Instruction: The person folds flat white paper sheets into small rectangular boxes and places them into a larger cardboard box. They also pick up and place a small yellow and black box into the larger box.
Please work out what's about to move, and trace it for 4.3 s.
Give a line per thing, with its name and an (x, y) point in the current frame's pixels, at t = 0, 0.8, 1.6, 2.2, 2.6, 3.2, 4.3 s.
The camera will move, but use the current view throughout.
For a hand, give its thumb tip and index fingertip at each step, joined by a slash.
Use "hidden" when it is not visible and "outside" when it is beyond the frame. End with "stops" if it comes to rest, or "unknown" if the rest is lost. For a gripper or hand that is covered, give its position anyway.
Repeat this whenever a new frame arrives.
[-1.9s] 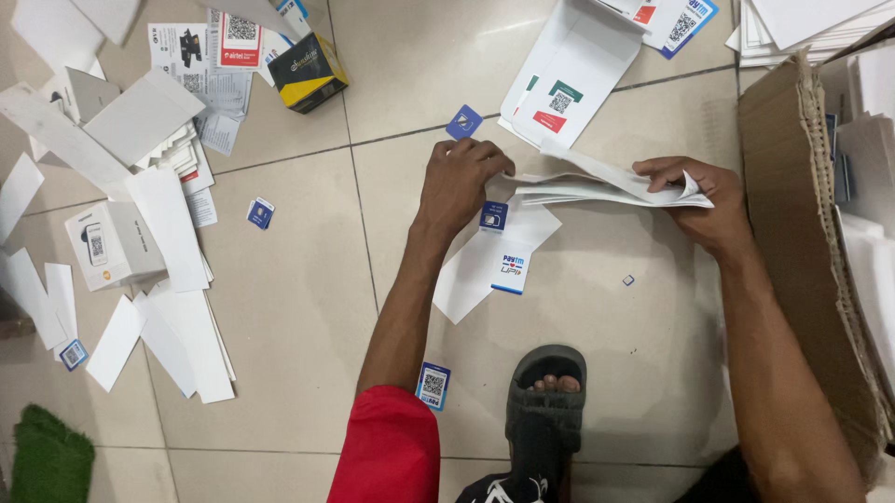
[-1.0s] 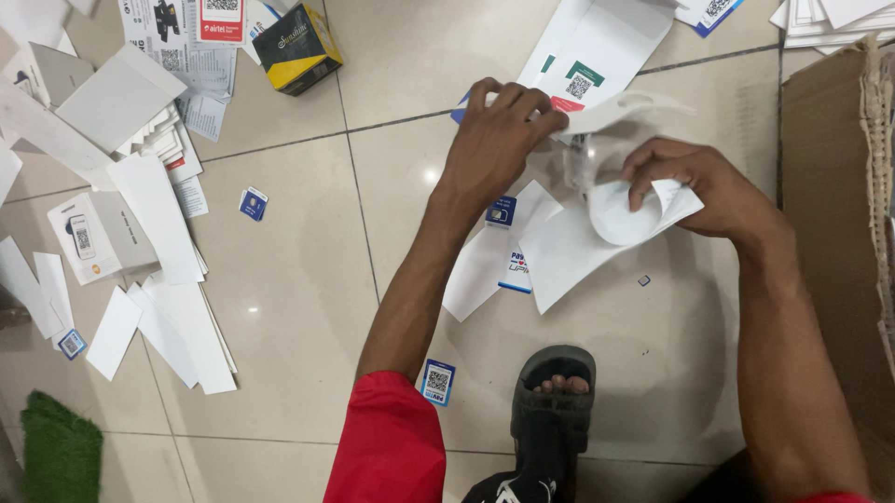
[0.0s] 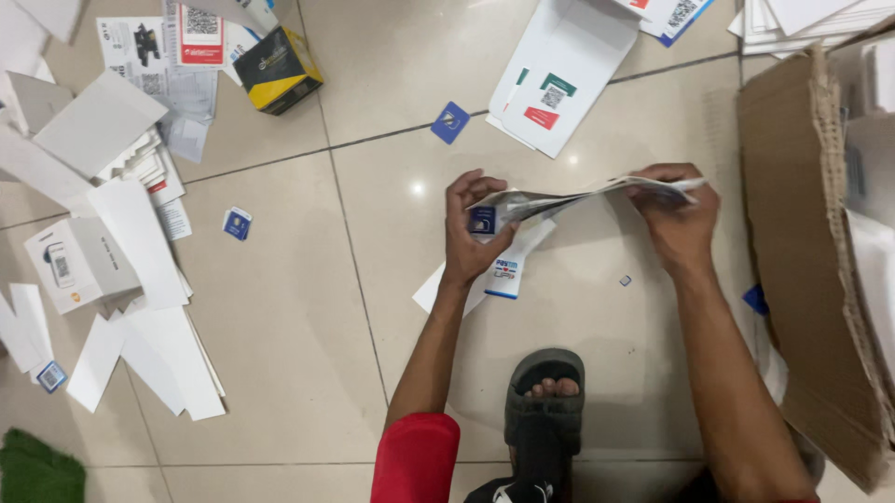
bundle of printed leaflets: (587, 196) outside outside outside outside outside hidden
flat white paper strip: (475, 271) (475, 271) (475, 271) (475, 271) (475, 271) (475, 271) (519, 141)
white Paytm UPI sticker: (505, 275) (505, 275) (505, 275) (505, 275) (505, 275) hidden (519, 164)
blue Paytm QR sticker: (429, 407) (429, 407) (429, 407) (429, 407) (429, 407) (429, 407) (404, 235)
blue SIM card: (481, 219) (481, 219) (481, 219) (481, 219) (481, 219) (481, 219) (510, 105)
left hand: (525, 220)/(481, 167) (778, 127)/(789, 53) outside outside outside (583, 285)/(554, 241) (488, 185)/(453, 143)
right hand: (630, 193)/(645, 178) outside outside outside outside (825, 276)/(857, 216) (519, 187)/(514, 129)

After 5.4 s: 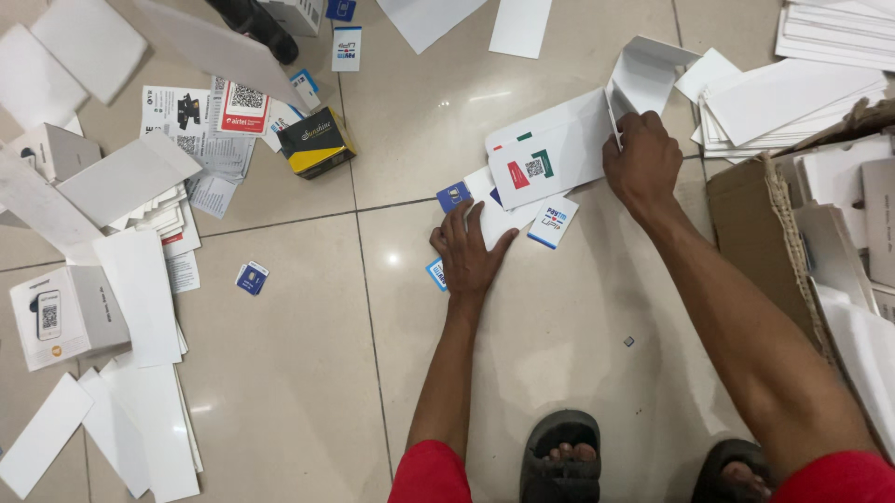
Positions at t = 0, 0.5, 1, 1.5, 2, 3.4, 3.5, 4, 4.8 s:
folded white QR card: (555, 147) (640, 201) (632, 240) (569, 225) (573, 143) (604, 224) (609, 222) outside outside
folded white QR card: (616, 80) (616, 80) (616, 80) (616, 80) (575, 134) (604, 220) (608, 218) outside outside
flat white paper strip: (506, 217) (508, 225) (402, 207) (374, 208) stops
blue Paytm QR sticker: (439, 274) (420, 289) stops
left hand: (516, 233)/(477, 205) (483, 247)/(466, 223) (388, 264)/(380, 253) (552, 264)/(504, 227) (549, 183)/(508, 156) (537, 253)/(542, 236) (538, 248)/(542, 232) outside outside
right hand: (612, 142)/(621, 133) (699, 220)/(714, 223) (684, 254)/(701, 251) (637, 221)/(646, 218) (643, 135)/(647, 129) (648, 263)/(666, 262) (666, 257)/(686, 255) outside outside

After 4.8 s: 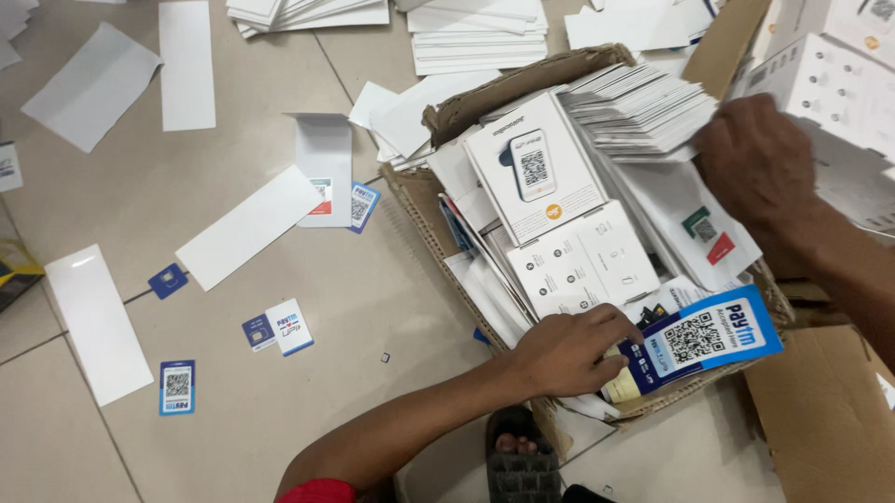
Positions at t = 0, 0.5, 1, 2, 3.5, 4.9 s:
empty brown cardboard box: (825, 419) (825, 419) (825, 419) (825, 419) (825, 419) (795, 324)
folded white QR card: (323, 170) (323, 170) (323, 170) (251, 194) (680, 250) (673, 185)
flat white paper strip: (249, 228) (249, 228) (255, 231) (183, 265) (159, 273) (159, 273)
blue SIM card: (168, 281) (168, 281) (168, 281) (116, 334) stops
left hand: (621, 366)/(634, 341) (546, 386)/(554, 383) (260, 273)/(235, 248) (203, 293)/(173, 282) (429, 323)/(428, 307) (464, 299)/(433, 277)
right hand: (698, 137)/(717, 134) (594, 205)/(559, 162) (332, 214)/(288, 176) (286, 160)/(285, 147) (708, 182)/(689, 172) (752, 379)/(770, 379)

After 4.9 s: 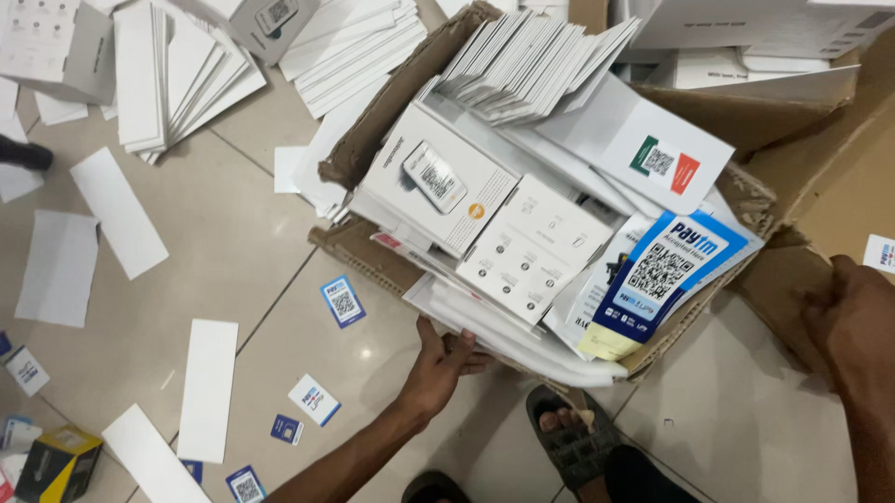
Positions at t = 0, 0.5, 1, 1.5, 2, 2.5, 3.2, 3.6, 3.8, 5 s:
cardboard box full of packaging: (538, 217) (538, 217) (538, 217) (538, 217) (538, 217) (554, 232) (643, 300) (802, 300) outside outside
empty brown cardboard box: (832, 224) (569, 240) (352, 254) (170, 265) (230, 252) (231, 217) stops
flat white paper strip: hidden hidden hidden hidden hidden hidden (435, 244) (435, 244) (435, 244) (730, 301)
left hand: (469, 327)/(438, 313) (441, 365)/(435, 331) (284, 444)/(274, 373) (149, 465)/(155, 421) (204, 414)/(210, 396) (325, 402)/(313, 400) (471, 276)/(445, 234) (590, 286)/(553, 229) (701, 316)/(634, 256) (700, 345)/(713, 319)

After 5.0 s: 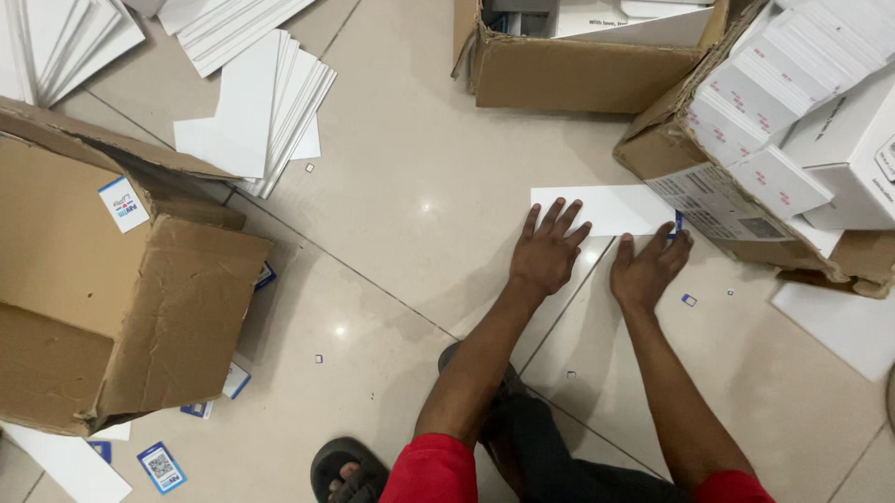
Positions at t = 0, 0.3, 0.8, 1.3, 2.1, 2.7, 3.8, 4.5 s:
empty brown cardboard box: (105, 272) (105, 272) (105, 272) (75, 257) (447, 223) (443, 206) stops
flat white paper strip: (70, 465) (70, 465) (70, 465) (70, 465) (70, 465) (70, 465) (53, 422) (108, 423)
flat white paper strip: (47, 421) (47, 421) (47, 421) (47, 421) (47, 421) (47, 421) (47, 421) (23, 394)
flat white paper strip: (604, 210) (512, 206) (290, 287) (192, 420) (192, 420) (192, 420) (198, 407) (137, 388)
left hand: (575, 250)/(586, 226) (503, 247)/(496, 227) (295, 328)/(280, 325) (141, 443)/(135, 432) (205, 311)/(222, 275) (135, 490)/(125, 464) (133, 450)/(89, 438) (178, 396)/(143, 388)
right hand: (625, 240)/(673, 227) (546, 244)/(574, 216) (338, 294)/(322, 259) (123, 330)/(105, 330) (572, 322)/(553, 317) (316, 362)/(274, 366) (249, 383)/(210, 366) (183, 375)/(118, 363)

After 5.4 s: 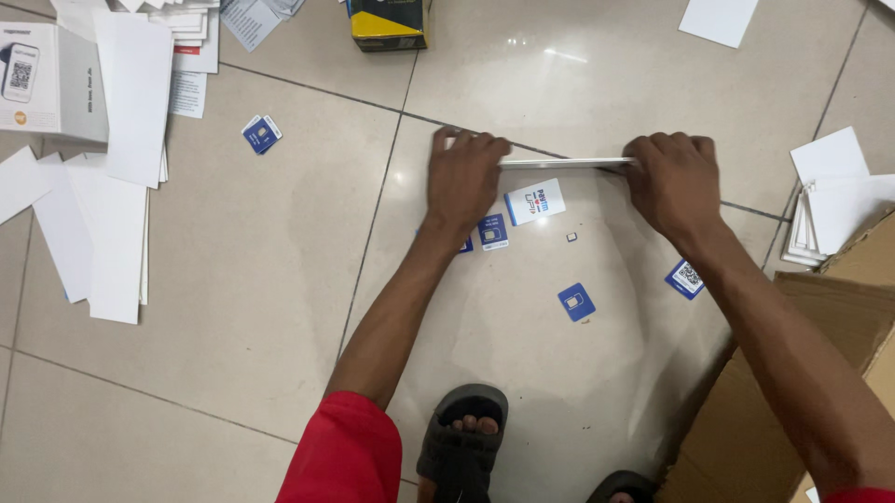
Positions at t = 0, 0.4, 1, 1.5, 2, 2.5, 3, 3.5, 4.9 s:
flat white paper strip: (566, 163) (569, 163) (656, 132) outside outside outside outside outside outside
flat white paper strip: (566, 163) (567, 162) (648, 128) outside outside outside outside outside outside
flat white paper strip: (566, 163) (567, 162) (641, 125) outside outside outside outside outside outside
left hand: (490, 166)/(504, 145) (491, 166)/(481, 127) (532, 149)/(518, 125) outside outside outside (841, 501)/(836, 483) outside outside/(887, 240)
right hand: (627, 170)/(631, 156) (627, 171)/(654, 126) (743, 128)/(762, 92) outside outside outside outside (846, 496)/(863, 484) (846, 476)/(854, 453)

